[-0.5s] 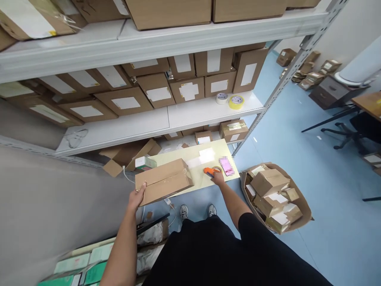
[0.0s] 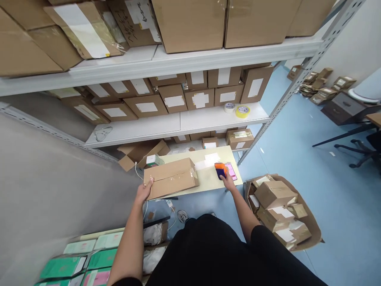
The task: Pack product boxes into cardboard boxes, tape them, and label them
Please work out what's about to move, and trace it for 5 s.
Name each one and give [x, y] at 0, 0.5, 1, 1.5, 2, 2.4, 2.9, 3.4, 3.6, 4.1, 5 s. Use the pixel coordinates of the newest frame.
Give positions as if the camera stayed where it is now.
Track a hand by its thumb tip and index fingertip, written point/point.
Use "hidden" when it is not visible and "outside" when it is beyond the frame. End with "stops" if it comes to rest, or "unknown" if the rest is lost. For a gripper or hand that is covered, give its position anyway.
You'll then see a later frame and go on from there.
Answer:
brown cardboard shipping box: [170, 177] [187, 178] [187, 179] [187, 179] [181, 190] stops
orange and blue tape dispenser: [212, 175] [207, 176] [200, 176] [199, 174] [197, 171] [199, 174] [190, 179] [186, 178] stops
left hand: [153, 178]/[153, 181] [173, 173]/[172, 173] [175, 174]/[172, 174] [172, 172]/[165, 166] [205, 186]/[213, 180] [197, 180]/[199, 178] [154, 168]/[154, 169] [158, 173]/[157, 175] [160, 174]/[160, 175] [161, 174]/[161, 175] unknown

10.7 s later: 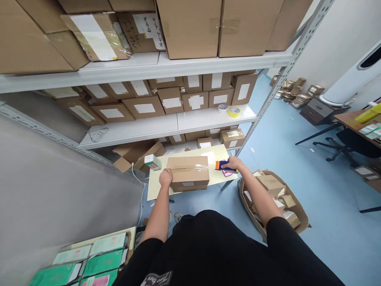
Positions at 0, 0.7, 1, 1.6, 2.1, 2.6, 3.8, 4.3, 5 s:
brown cardboard shipping box: [188, 172] [188, 174] [189, 174] [187, 170] [188, 168] [188, 170] [180, 166] [183, 169] [181, 169]
orange and blue tape dispenser: [223, 165] [219, 168] [216, 170] [216, 171] [217, 175] stops
right hand: [221, 168]/[227, 166] [217, 169]/[222, 165] [215, 170]/[219, 167] [217, 176]/[218, 175] [206, 168]/[205, 165] [202, 172]/[207, 165] [203, 168]/[202, 169] [201, 176]/[201, 173] [200, 177]/[201, 165]

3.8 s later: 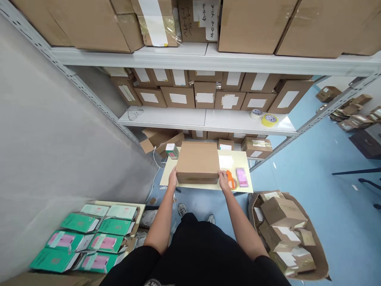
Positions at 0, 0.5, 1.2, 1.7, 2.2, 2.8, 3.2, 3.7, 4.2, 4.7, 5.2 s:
brown cardboard shipping box: [198, 162] [199, 166] [197, 166] [197, 167] [198, 170] [198, 168] [198, 166] [199, 172] [193, 183] [162, 217] outside
right hand: [220, 172]/[217, 172] [214, 178]/[215, 175] [214, 179]/[218, 167] [208, 174]/[210, 166] [208, 186]/[213, 169] [208, 177]/[212, 170] [201, 161]/[202, 150] [200, 159]/[202, 160] [195, 168]/[193, 160] [156, 206]/[152, 195] outside

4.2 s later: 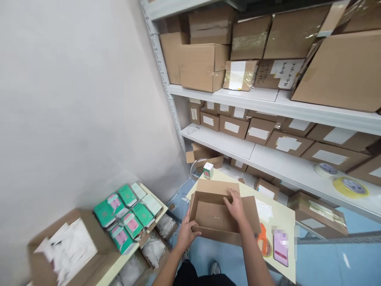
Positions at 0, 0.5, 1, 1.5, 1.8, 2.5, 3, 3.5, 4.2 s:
brown cardboard shipping box: [218, 213] [178, 234] outside outside outside outside outside outside outside
handful of white sachets: hidden hidden hidden hidden hidden [107, 243] [99, 225] [126, 242] [224, 193]
left hand: [199, 234]/[199, 228] [167, 268]/[165, 265] outside outside outside outside outside outside outside
right hand: [225, 198]/[226, 188] [180, 217]/[182, 204] outside/[73, 285] outside outside/[60, 270] [67, 280]/[72, 261] [52, 260]/[49, 256] outside outside/[95, 274]

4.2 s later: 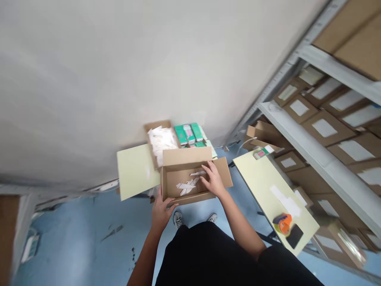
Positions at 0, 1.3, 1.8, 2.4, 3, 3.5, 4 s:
brown cardboard shipping box: [188, 176] [289, 175] [284, 169] [284, 169] [284, 169] [280, 174] [279, 177]
green and white product box: [263, 152] [263, 152] [263, 148] [263, 141] [278, 167] [272, 180] [272, 180]
left hand: [177, 202]/[175, 200] [259, 174]/[262, 171] [263, 145]/[267, 138] [266, 139]/[266, 134] [271, 159]/[274, 152] [266, 172]/[267, 172] [266, 174]/[266, 172]
right hand: [203, 177]/[202, 166] [298, 179]/[304, 176] [267, 146]/[271, 146] [273, 143]/[274, 142] [291, 172]/[294, 175] [280, 189]/[288, 192] [277, 191]/[283, 192]

